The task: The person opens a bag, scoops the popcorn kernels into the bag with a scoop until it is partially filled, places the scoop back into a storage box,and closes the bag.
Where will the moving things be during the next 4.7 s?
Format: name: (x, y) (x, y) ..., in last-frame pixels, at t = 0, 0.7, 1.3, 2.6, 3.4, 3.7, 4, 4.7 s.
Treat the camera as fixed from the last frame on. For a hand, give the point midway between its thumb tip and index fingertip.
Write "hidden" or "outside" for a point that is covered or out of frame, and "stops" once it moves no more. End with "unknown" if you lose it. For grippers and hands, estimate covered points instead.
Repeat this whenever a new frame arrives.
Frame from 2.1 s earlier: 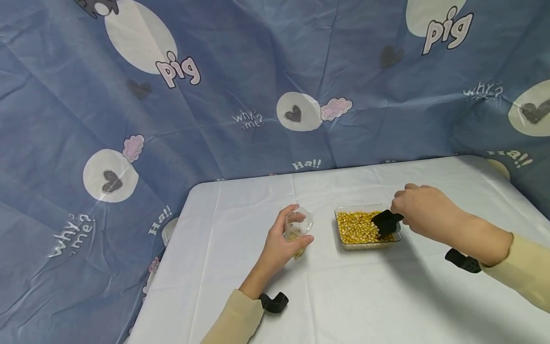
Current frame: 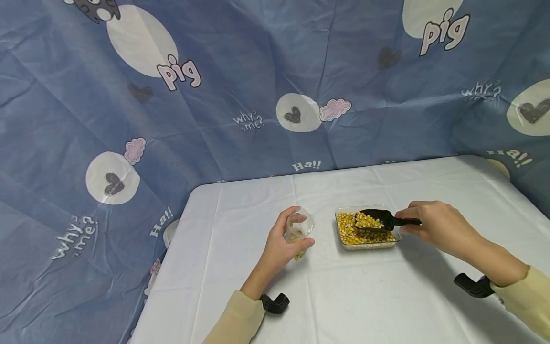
black plastic scoop: (379, 221) (371, 216) (354, 213) (322, 223) (317, 224) (315, 223) (314, 221) (311, 221)
right hand: (392, 226) (382, 221) (367, 217) (335, 223) (328, 224) (324, 223) (320, 219) (314, 219)

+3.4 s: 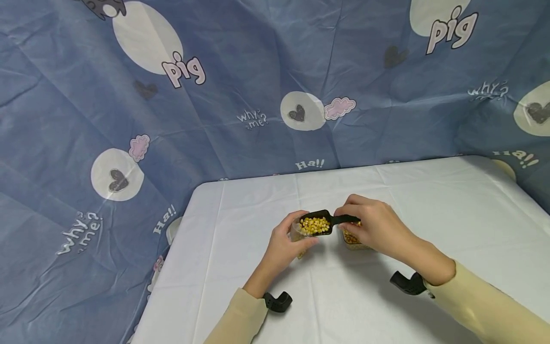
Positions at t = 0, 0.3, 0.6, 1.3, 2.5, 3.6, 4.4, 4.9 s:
black plastic scoop: (321, 223) (319, 222) (318, 220) (315, 220) (329, 213) (369, 217) (366, 227) (365, 229)
right hand: (332, 223) (328, 222) (324, 218) (318, 217) (337, 209) (374, 214) (372, 224) (371, 225)

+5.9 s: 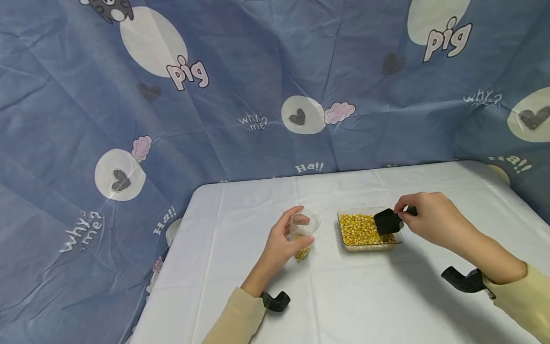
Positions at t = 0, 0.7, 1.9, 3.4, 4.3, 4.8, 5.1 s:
black plastic scoop: (390, 221) (388, 222) (384, 227) (381, 220) (377, 217) (370, 214) (364, 213)
right hand: (393, 215) (389, 215) (390, 222) (395, 219) (392, 215) (384, 212) (377, 211)

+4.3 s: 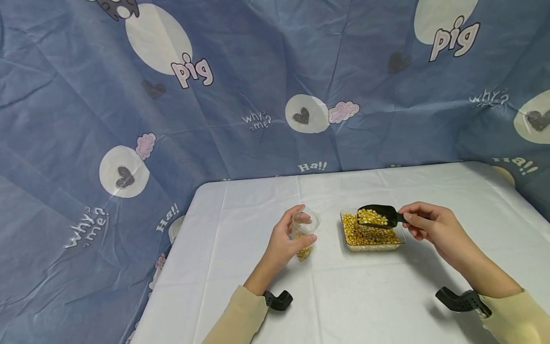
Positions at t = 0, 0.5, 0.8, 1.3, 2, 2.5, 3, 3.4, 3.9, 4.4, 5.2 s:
black plastic scoop: (381, 217) (374, 214) (367, 213) (357, 212) (336, 212) (328, 217) (324, 219) stops
right hand: (395, 215) (388, 212) (381, 211) (370, 209) (349, 208) (341, 212) (335, 216) (332, 217) (333, 216) (332, 218) (329, 221)

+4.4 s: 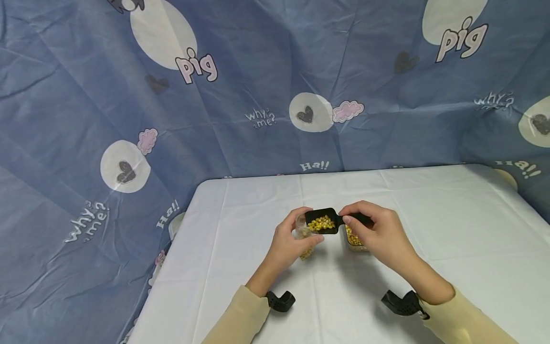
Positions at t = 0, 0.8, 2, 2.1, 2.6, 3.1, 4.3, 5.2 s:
black plastic scoop: (326, 221) (325, 222) (326, 224) (327, 223) (339, 212) (352, 203) (363, 216) (362, 226)
right hand: (336, 217) (333, 220) (335, 222) (336, 220) (350, 209) (365, 200) (367, 206) (365, 222)

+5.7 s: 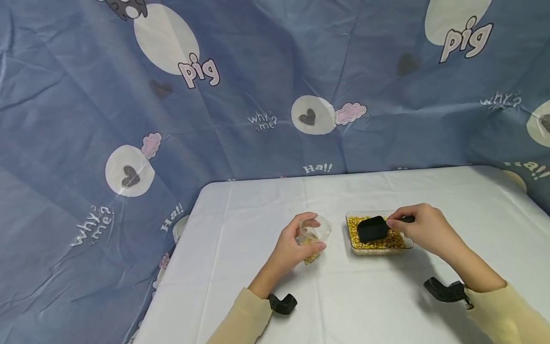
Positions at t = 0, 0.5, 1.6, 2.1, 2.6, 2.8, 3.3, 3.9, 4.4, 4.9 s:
black plastic scoop: (376, 227) (394, 225) (398, 224) (395, 227) (393, 229) (393, 230) (392, 231) (389, 228) (388, 225) (389, 223)
right hand: (381, 223) (397, 220) (399, 222) (402, 226) (406, 229) (405, 231) (405, 233) (409, 233) stops

